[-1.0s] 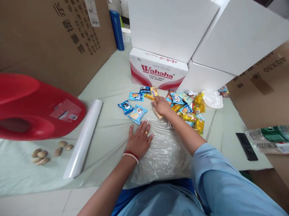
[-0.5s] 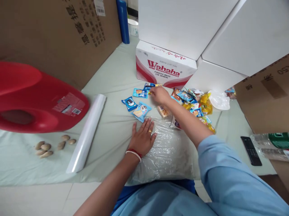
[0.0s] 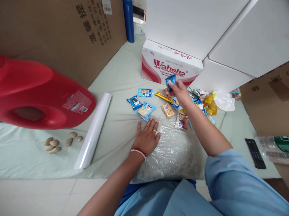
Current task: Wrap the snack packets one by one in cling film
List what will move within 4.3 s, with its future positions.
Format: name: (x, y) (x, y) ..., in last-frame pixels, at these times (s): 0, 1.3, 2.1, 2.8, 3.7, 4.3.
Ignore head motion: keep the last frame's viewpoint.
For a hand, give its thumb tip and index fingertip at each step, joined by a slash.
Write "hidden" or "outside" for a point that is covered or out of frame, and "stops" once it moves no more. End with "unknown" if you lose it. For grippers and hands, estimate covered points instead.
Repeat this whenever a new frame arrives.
dark blue snack packet: (171, 82) (169, 144) (169, 144) (169, 144) hidden hidden
blue sandwich cookie packet: (135, 103) (170, 133) (165, 144) (167, 146) (166, 149) (175, 147)
clear cling film sheet: (171, 153) (171, 153) (171, 153) (174, 156) (178, 150) (178, 150)
left hand: (160, 133)/(159, 122) (159, 133)/(160, 122) (158, 132)/(158, 122) (150, 184)/(153, 169) (156, 160)/(158, 159) (151, 159)/(153, 158)
right hand: (170, 83)/(168, 82) (171, 140)/(167, 128) (168, 149)/(165, 137) (185, 183)/(181, 168) (167, 154)/(165, 140) (180, 164)/(182, 140)

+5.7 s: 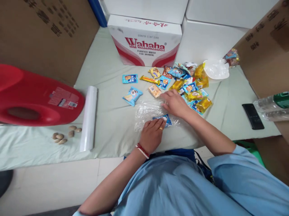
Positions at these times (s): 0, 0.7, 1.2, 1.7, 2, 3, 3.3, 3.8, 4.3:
blue sandwich cookie packet: (164, 121) (159, 120) (160, 121) (158, 119) (161, 119) (157, 124) (161, 127) (164, 121) (173, 115)
clear cling film sheet: (154, 116) (163, 119) (162, 121) (159, 119) (160, 119) (166, 122) (167, 124) (163, 121) (171, 115)
left hand: (162, 128)/(168, 122) (161, 130)/(166, 125) (148, 139)/(153, 129) (155, 129)/(155, 116) (152, 122)/(155, 116) (161, 122)/(158, 118) (161, 124)/(160, 120) (159, 115)/(160, 116) (167, 115)/(166, 111)
right hand: (162, 105)/(161, 97) (165, 126)/(158, 123) (161, 131)/(153, 125) (161, 125)/(159, 113) (160, 125)/(161, 113) (186, 115)/(176, 112) (176, 115)/(177, 115) (169, 119)/(167, 117) (174, 116)/(170, 110)

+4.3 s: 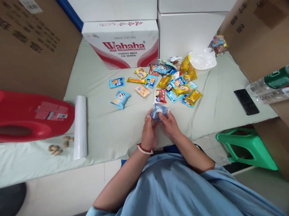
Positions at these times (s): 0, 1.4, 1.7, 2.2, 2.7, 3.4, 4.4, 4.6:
blue sandwich cookie packet: (159, 112) (218, 45) hidden hidden hidden hidden hidden hidden
clear cling film sheet: (159, 112) (218, 45) hidden hidden hidden hidden hidden hidden
clear cling film sheet: hidden hidden hidden (203, 59) (200, 34) (143, 100) (146, 105) (146, 104)
right hand: (159, 113)/(157, 108) (221, 43)/(219, 46) unknown

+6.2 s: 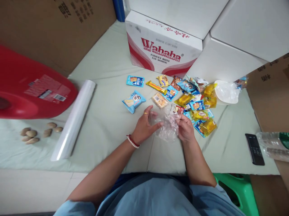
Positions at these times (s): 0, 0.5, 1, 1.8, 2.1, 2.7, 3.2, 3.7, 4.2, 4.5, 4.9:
clear cling film sheet: (166, 124) (158, 124) (161, 129) (168, 126) (169, 131) (163, 126) (163, 125) (162, 120) (165, 120) (168, 120) (165, 123)
left hand: (162, 121)/(154, 109) (154, 113)/(151, 116) (153, 113)/(152, 118) (152, 110)/(151, 117) (156, 114)/(154, 118) (154, 114)/(157, 115) (156, 116)/(159, 120) (150, 110)/(157, 113) (154, 114)/(161, 112) (155, 114)/(164, 112) (153, 111)/(161, 112)
right hand: (176, 119)/(177, 122) (163, 128)/(168, 118) (175, 131)/(176, 126) (194, 132)/(195, 133) (194, 129)/(193, 128) (170, 117)/(166, 117) (172, 121)/(170, 119) (165, 128)/(166, 130) (160, 127)/(159, 127) (153, 130)/(155, 128) (171, 132)/(170, 132)

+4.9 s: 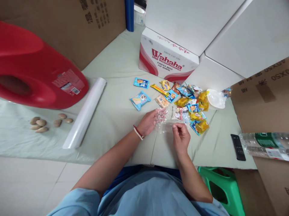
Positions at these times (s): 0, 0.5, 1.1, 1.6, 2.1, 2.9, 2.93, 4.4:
clear cling film sheet: (168, 120) (170, 118) (167, 132) (179, 135) (180, 145) (167, 142) (165, 142) (172, 148)
left hand: (160, 108)/(165, 110) (160, 109)/(163, 112) (153, 108)/(151, 107) (170, 125)/(168, 130) (175, 133)/(173, 133) (154, 137)/(154, 127) (154, 135)/(154, 127) (167, 129)/(162, 130)
right hand: (174, 126)/(173, 127) (165, 123)/(163, 123) (183, 140)/(181, 140) (193, 148)/(191, 148) (179, 136)/(180, 132) (180, 134)/(178, 137) (180, 134)/(179, 138) (185, 121)/(178, 120)

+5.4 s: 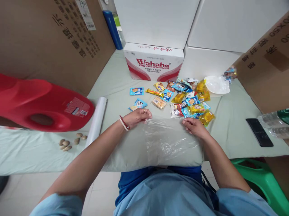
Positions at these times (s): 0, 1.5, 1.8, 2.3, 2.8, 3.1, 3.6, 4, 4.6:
clear cling film sheet: (169, 140) (178, 141) (172, 143) (166, 143) stops
blue sandwich cookie packet: hidden hidden hidden hidden hidden hidden (184, 105) (192, 91) (156, 135)
left hand: (153, 118)/(150, 118) (174, 137)/(176, 129) (158, 132)/(157, 121) (151, 130)/(152, 121) (150, 129)/(150, 119) stops
right hand: (182, 121)/(183, 124) (178, 172)/(169, 162) (187, 153)/(182, 141) (180, 138)/(176, 130) (196, 110)/(194, 104) (195, 103)/(192, 96) (188, 104)/(181, 100) (196, 91)/(189, 90) (159, 117)/(162, 118)

